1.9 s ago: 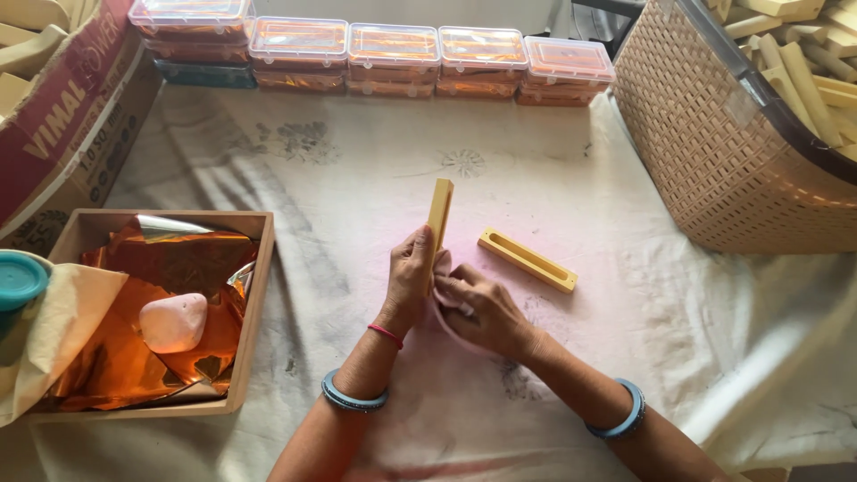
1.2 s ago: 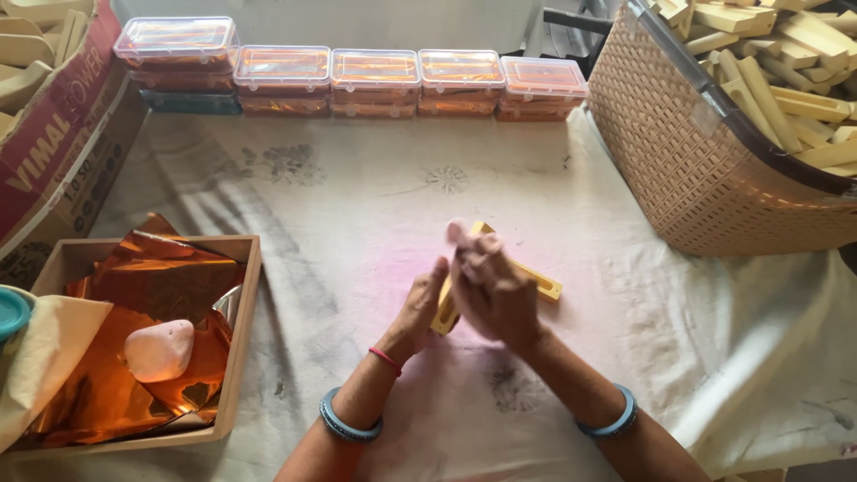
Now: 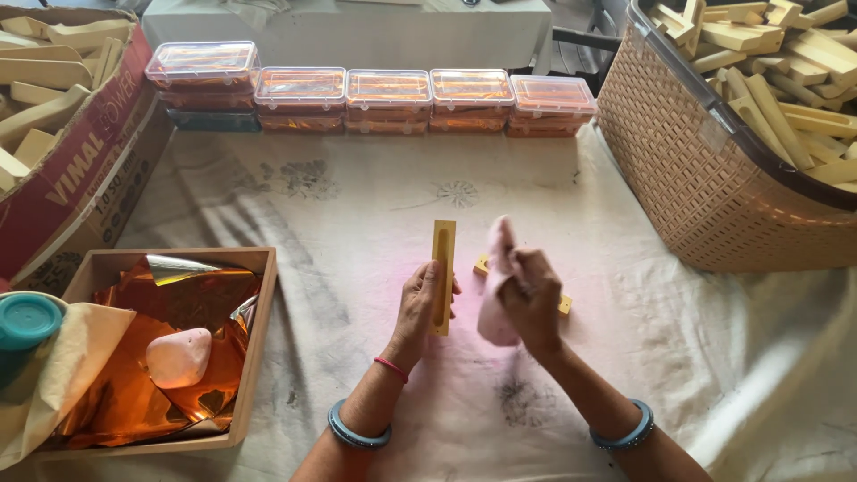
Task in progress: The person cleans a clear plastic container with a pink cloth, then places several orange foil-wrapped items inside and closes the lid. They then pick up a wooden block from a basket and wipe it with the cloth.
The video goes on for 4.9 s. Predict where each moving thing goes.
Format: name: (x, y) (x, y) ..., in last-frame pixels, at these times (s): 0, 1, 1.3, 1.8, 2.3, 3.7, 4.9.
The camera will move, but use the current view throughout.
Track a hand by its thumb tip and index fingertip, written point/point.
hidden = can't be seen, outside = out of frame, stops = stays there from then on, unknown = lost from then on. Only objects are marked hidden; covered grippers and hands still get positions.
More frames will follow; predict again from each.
grooved yellow wooden block: (442, 277) (484, 301) (453, 289) (445, 269) (482, 302) (433, 263) (416, 286)
pink cloth: (498, 292) (507, 287) (466, 298) (444, 319) (507, 282) (438, 330) (452, 364)
left hand: (433, 263)/(452, 276) (480, 291)/(494, 310) (439, 274)/(470, 281) (416, 264)/(454, 264) (477, 293)/(487, 282) (396, 259)/(437, 253) (402, 251)/(427, 249)
right hand: (496, 274)/(497, 264) (516, 255)/(513, 261) (466, 296)/(470, 262) (441, 334)/(437, 310) (518, 255)/(527, 242) (429, 339)/(428, 322) (438, 345)/(424, 324)

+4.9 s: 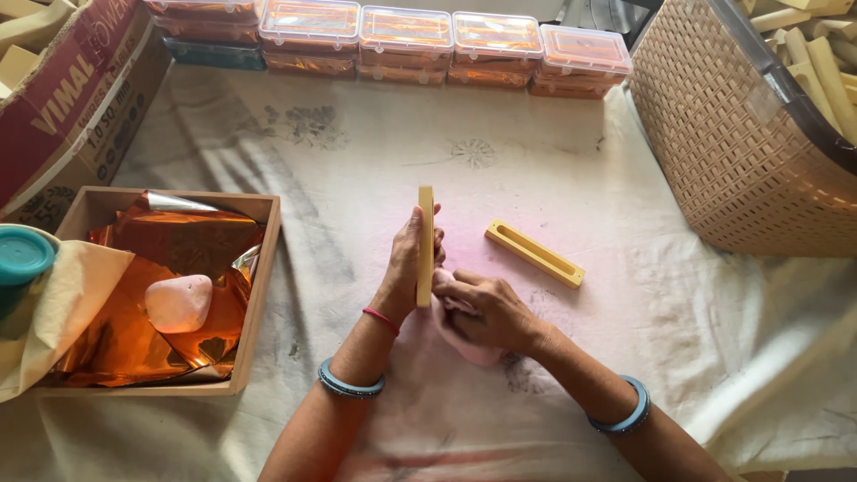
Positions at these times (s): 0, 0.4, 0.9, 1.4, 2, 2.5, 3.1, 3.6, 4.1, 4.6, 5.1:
grooved yellow wooden block: (426, 246) (441, 248) (463, 296) (448, 279) (450, 290) (449, 264) (422, 259) (460, 310) (431, 255) (469, 235) (476, 261)
pink cloth: (461, 328) (446, 314) (508, 280) (468, 285) (482, 286) (474, 281) (474, 287) (483, 263) (426, 302) (480, 293) (521, 258)
left hand: (415, 208)/(440, 208) (421, 213)/(455, 207) (498, 273)/(505, 262) (424, 224)/(457, 216) (466, 242)/(482, 239) (453, 232)/(464, 234) (395, 213)/(415, 213) (469, 244)/(493, 250) (409, 219)/(423, 207) (445, 224)/(460, 207) (469, 249)/(485, 243)
right hand: (447, 309)/(434, 286) (442, 310)/(439, 290) (513, 228)/(506, 220) (451, 285)/(472, 233) (464, 268)/(477, 240) (459, 272)/(476, 237) (457, 285)/(460, 265) (480, 253)/(485, 219) (426, 333)/(422, 291) (470, 281)/(472, 270) (539, 231)/(533, 216)

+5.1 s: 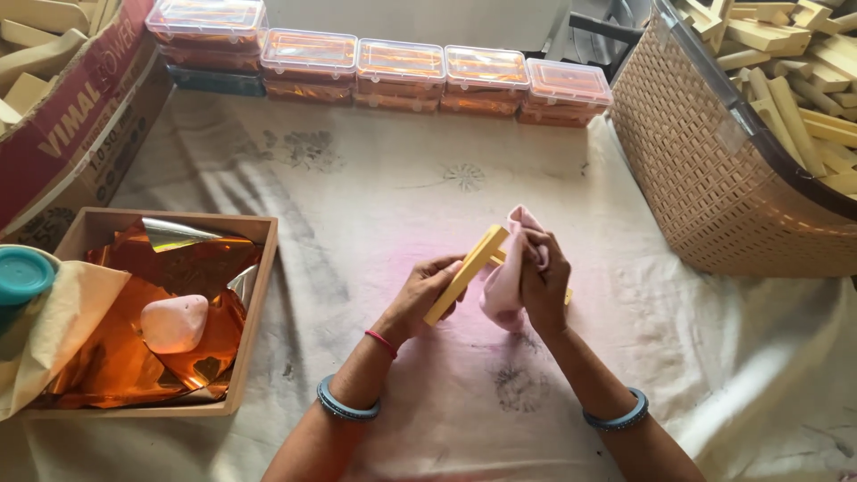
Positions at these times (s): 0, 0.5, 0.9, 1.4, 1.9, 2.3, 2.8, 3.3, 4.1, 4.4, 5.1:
grooved yellow wooden block: (466, 274) (471, 286) (446, 256) (457, 276) (375, 235) (369, 250) stops
grooved yellow wooden block: (528, 273) (528, 273) (528, 273) (528, 273) (528, 273) (504, 274) (479, 275) (476, 271) (478, 264) (475, 268) (470, 261)
pink cloth: (509, 272) (502, 275) (459, 310) (472, 277) (516, 280) (486, 266) (475, 272) (526, 284) (527, 251) (517, 256) (519, 286)
left hand: (459, 263)/(474, 257) (471, 262)/(490, 271) (445, 256)/(454, 260) (450, 260)/(463, 268) (392, 236)/(366, 210) (463, 291)/(456, 238) (463, 286)/(456, 267) (459, 288)/(452, 267) (459, 265)/(450, 250) (469, 285)/(464, 268) (468, 283)/(468, 255)
right hand: (525, 245)/(519, 232) (503, 244)/(502, 232) (447, 308)/(443, 295) (472, 273)/(470, 245) (505, 258)/(514, 250) (472, 279)/(474, 249) (469, 294)/(465, 278) (503, 278)/(502, 263) (540, 257)/(537, 243) (505, 263)/(502, 241) (516, 255)/(516, 229)

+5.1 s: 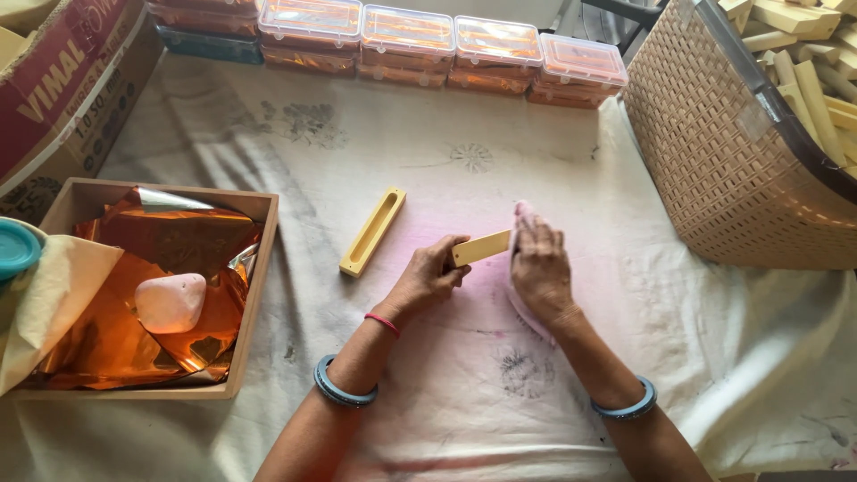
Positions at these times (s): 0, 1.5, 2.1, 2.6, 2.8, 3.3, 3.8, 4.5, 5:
pink cloth: (522, 272) (520, 269) (498, 245) (467, 248) (510, 279) (476, 266) (509, 290) (525, 280) (497, 259)
left hand: (471, 268)/(472, 239) (468, 255)/(457, 229) (467, 260)/(459, 260) (474, 269)/(464, 219) (469, 269)/(464, 237) (464, 273)/(466, 238) (469, 274)/(467, 238) (475, 262)/(467, 244) (471, 279)/(462, 235)
right hand: (521, 241)/(522, 214) (507, 242)/(511, 219) (492, 249)/(483, 215) (476, 265)/(472, 229) (499, 245)/(496, 236) (476, 270)/(473, 258) (501, 261)/(493, 248) (526, 248)/(524, 222) (501, 256)/(497, 230)

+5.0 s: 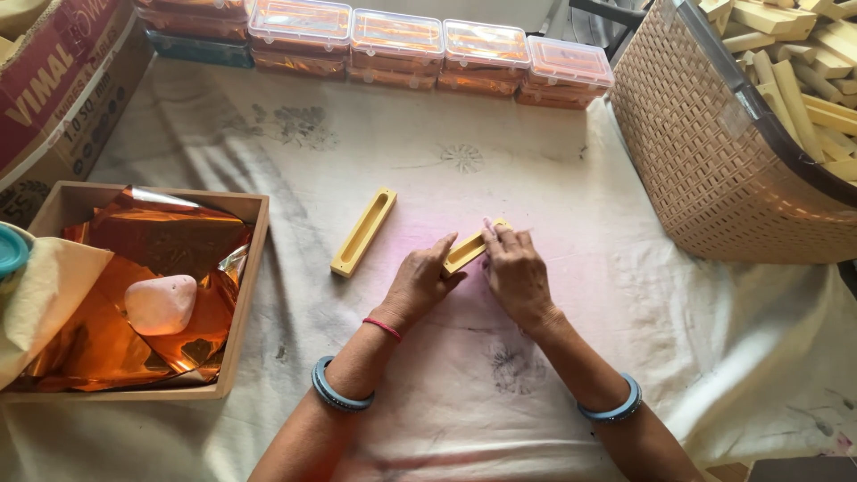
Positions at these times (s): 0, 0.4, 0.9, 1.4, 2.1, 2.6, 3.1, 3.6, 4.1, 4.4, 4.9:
grooved yellow wooden block: (473, 248) (475, 239) (468, 236) (470, 234) (470, 235) (463, 234) (472, 242) (454, 238) (451, 240) (468, 248) (457, 233)
pink cloth: (490, 254) (447, 256) (503, 268) (467, 248) (464, 252) (461, 245) (502, 272) (451, 268) (487, 283) (491, 289) (452, 304)
left hand: (465, 274)/(455, 232) (449, 267)/(449, 226) (459, 258)/(451, 234) (455, 263)/(451, 242) (457, 260)/(454, 228) (463, 274)/(457, 236) (455, 265)/(463, 261) (429, 231)/(460, 260) (438, 241)/(457, 259) (453, 246)/(473, 262) (438, 231)/(463, 252)
right hand: (494, 252)/(490, 226) (460, 287)/(440, 258) (513, 244)/(509, 217) (464, 264)/(459, 238) (466, 264)/(457, 239) (470, 264)/(459, 236) (497, 241)/(506, 208) (457, 293)/(435, 255) (499, 255)/(486, 246) (509, 248)/(492, 224) (458, 292)/(448, 291)

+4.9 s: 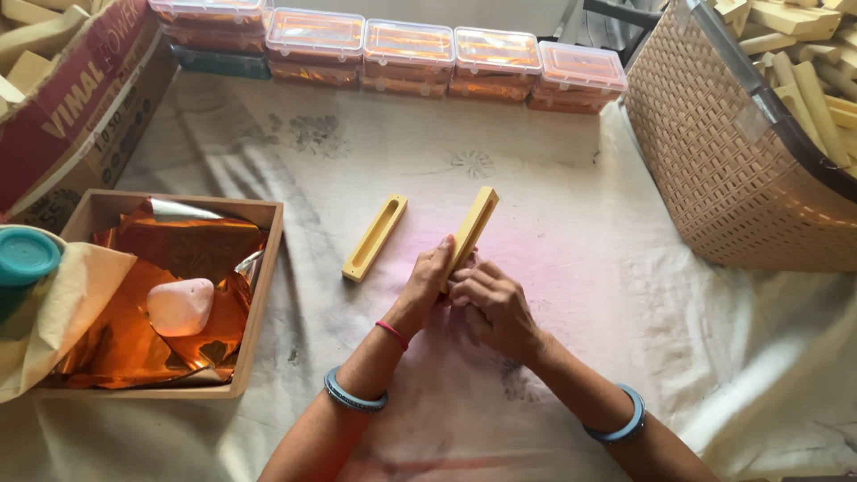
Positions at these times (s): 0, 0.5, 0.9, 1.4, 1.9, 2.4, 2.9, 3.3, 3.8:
grooved yellow wooden block: (375, 237) (379, 238) (382, 238) (383, 237) (384, 234) (441, 260) (436, 264) (432, 259) (440, 256)
grooved yellow wooden block: (467, 236) (394, 204) (374, 220) (379, 226) (380, 224) (439, 252) (433, 252) (431, 248) (439, 244)
pink cloth: (462, 305) (503, 296) (502, 295) (502, 298) (502, 298) (639, 266) (651, 271) stops
left hand: (448, 233)/(473, 254) (403, 211)/(375, 213) (382, 230)/(353, 232) (390, 248)/(359, 244) (387, 248)/(363, 241) (424, 276)/(412, 253) (354, 199)/(389, 196) (358, 201)/(401, 200) (362, 201)/(402, 196)
right hand: (468, 294)/(458, 293) (534, 241)/(521, 237) (520, 247)/(509, 244) (521, 251)/(510, 247) (522, 252)/(509, 247) (671, 245)/(672, 237) (457, 260)/(444, 217) (454, 263)/(431, 234) (461, 260)/(444, 230)

